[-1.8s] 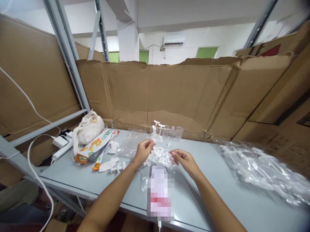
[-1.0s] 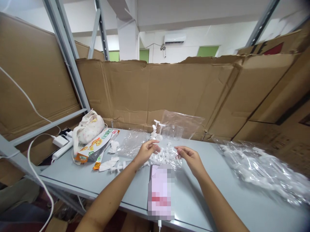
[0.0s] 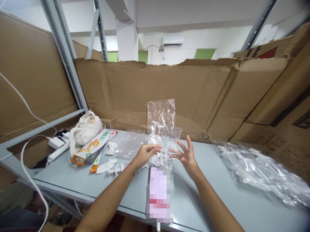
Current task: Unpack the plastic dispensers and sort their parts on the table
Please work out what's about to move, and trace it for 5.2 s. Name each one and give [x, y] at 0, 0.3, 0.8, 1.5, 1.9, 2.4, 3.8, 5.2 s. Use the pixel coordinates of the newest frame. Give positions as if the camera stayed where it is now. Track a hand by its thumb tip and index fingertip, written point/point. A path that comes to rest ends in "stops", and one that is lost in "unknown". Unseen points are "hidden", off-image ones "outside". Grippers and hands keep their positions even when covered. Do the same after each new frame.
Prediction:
clear plastic bag: [161, 126] [163, 131] [163, 136] [163, 136] [167, 130] [152, 123] [133, 144] [133, 144]
clear dispenser barrel: [126, 167] [126, 167] [126, 167] [126, 167] [126, 167] [126, 167] [138, 172] [179, 155]
white dispenser plunger: [117, 169] [117, 169] [117, 169] [117, 169] [117, 169] [117, 169] hidden [197, 141]
white dispenser nozzle cap: hidden hidden hidden hidden hidden [143, 165] [144, 165] [165, 162]
left hand: [159, 149]/[162, 149] [161, 151]/[164, 153] [160, 150]/[159, 143] [161, 151]/[151, 137] [156, 146]/[147, 136] [141, 137]/[140, 130] [144, 174]/[143, 162] [169, 163]/[168, 167]
right hand: [183, 157]/[185, 137] [174, 155]/[170, 152] [173, 151]/[172, 142] [170, 151]/[172, 144] [172, 150]/[169, 149] [178, 149]/[173, 146] [176, 150]/[170, 150] [177, 154]/[172, 152]

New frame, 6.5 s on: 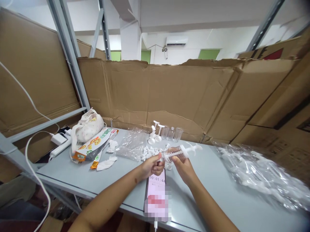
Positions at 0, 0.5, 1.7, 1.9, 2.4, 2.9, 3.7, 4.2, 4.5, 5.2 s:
clear dispenser barrel: [174, 153] [173, 154] [171, 154] [175, 153] [176, 152] [177, 152] [178, 151] [179, 153] [166, 167] [166, 161]
white dispenser plunger: [187, 150] [183, 148] [183, 150] [187, 150] [188, 149] [189, 149] [190, 148] [188, 145] [160, 153] [158, 148]
left hand: [161, 153]/[160, 166] [163, 156]/[162, 167] [158, 150]/[161, 164] [163, 156]/[161, 155] [163, 156]/[160, 154] [161, 153]/[160, 155] [157, 158]/[161, 158] [161, 153]/[162, 146] [158, 154]/[167, 149] [155, 141]/[158, 140]
right hand: [172, 156]/[170, 151] [172, 155]/[168, 153] [170, 154]/[167, 153] [172, 153]/[170, 151] [174, 152]/[171, 150] [175, 151]/[171, 150] [176, 150]/[174, 148] [175, 152]/[172, 151] [170, 159]/[159, 165] [165, 158]/[163, 158]

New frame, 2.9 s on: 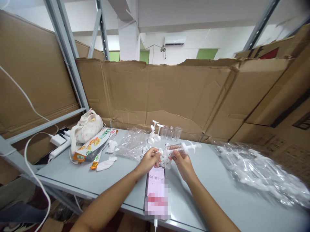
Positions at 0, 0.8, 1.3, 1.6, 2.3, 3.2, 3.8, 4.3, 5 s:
clear dispenser barrel: [176, 151] [176, 150] [177, 152] [165, 166] [164, 160] [184, 148] [187, 143] [167, 134] [168, 133]
white dispenser plunger: [188, 148] [188, 147] [187, 144] [159, 152] [157, 148] [161, 128] [157, 133] [155, 137] [155, 137]
left hand: [160, 152]/[159, 154] [157, 157]/[161, 158] [160, 152]/[161, 145] [158, 153]/[166, 148] [155, 141]/[157, 140] [165, 132]/[166, 131] [159, 136]/[159, 135] [152, 147]/[153, 150] [154, 149]/[155, 151]
right hand: [174, 150]/[170, 149] [175, 149]/[173, 148] [174, 151]/[172, 150] [169, 158]/[159, 164] [165, 157]/[162, 157] [179, 146]/[179, 147] [182, 144]/[184, 141] [165, 136]/[167, 136] [168, 137]/[172, 137]

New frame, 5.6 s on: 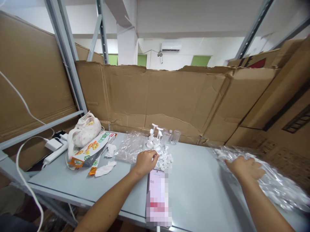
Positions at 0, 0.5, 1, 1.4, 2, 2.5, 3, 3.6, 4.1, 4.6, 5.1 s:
clear plastic bag: [264, 177] [248, 160] [232, 142] [191, 133] [170, 142] [154, 141] [155, 135] [178, 144] stops
clear dispenser with white plunger: hidden hidden [233, 143] [191, 140] [171, 146] [157, 143] [156, 133] [181, 148] [183, 148] [186, 148] [181, 147]
bunch of small white nozzles: hidden hidden hidden hidden hidden hidden [169, 133] [195, 147] [196, 146] [198, 145] [192, 144]
left hand: [158, 155]/[157, 158] [157, 155]/[156, 157] [156, 152]/[157, 156] [158, 154]/[164, 151] [153, 145]/[162, 150] [154, 146]/[155, 143] [141, 138]/[149, 138] [156, 148]/[153, 143] [157, 154]/[161, 152] [150, 145]/[150, 145] [154, 149]/[154, 149]

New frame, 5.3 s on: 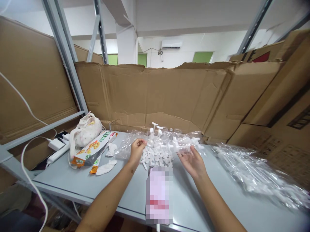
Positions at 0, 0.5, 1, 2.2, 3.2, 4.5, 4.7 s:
clear plastic bag: [176, 142] [180, 143] [178, 145] [175, 142] [193, 138] [216, 134] [216, 137]
clear dispenser with white plunger: [183, 146] [182, 147] [176, 151] [168, 149] [148, 142] [149, 148] [142, 159]
bunch of small white nozzles: [194, 141] [192, 140] [186, 144] [185, 148] [202, 142] hidden hidden
left hand: [147, 142]/[146, 143] [153, 144]/[152, 144] [161, 157]/[162, 148] [155, 149]/[158, 143] [145, 139]/[147, 137] [145, 160]/[147, 154] [139, 183]/[148, 181]
right hand: [189, 145]/[188, 144] [189, 146]/[187, 143] [184, 147]/[182, 144] [189, 145]/[186, 141] [205, 136]/[202, 134] [234, 140]/[236, 137] [238, 143]/[240, 140]

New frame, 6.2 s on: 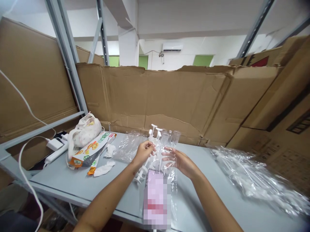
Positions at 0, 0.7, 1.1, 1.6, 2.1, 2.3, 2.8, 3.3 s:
clear plastic bag: [162, 173] [164, 155] [170, 138] [160, 132] [161, 138] [162, 139] [160, 140] [139, 135]
left hand: [156, 145]/[154, 148] [157, 152]/[156, 153] [154, 149]/[153, 147] [150, 144]/[149, 145] [154, 149]/[150, 140] [156, 152]/[149, 140] [157, 154]/[148, 140] [132, 140]/[131, 132]
right hand: [172, 149]/[166, 148] [187, 146]/[178, 143] [176, 151]/[172, 150] [169, 160]/[169, 144] [168, 155]/[165, 150] [168, 155]/[164, 150] [165, 156]/[164, 152] [171, 154]/[167, 148]

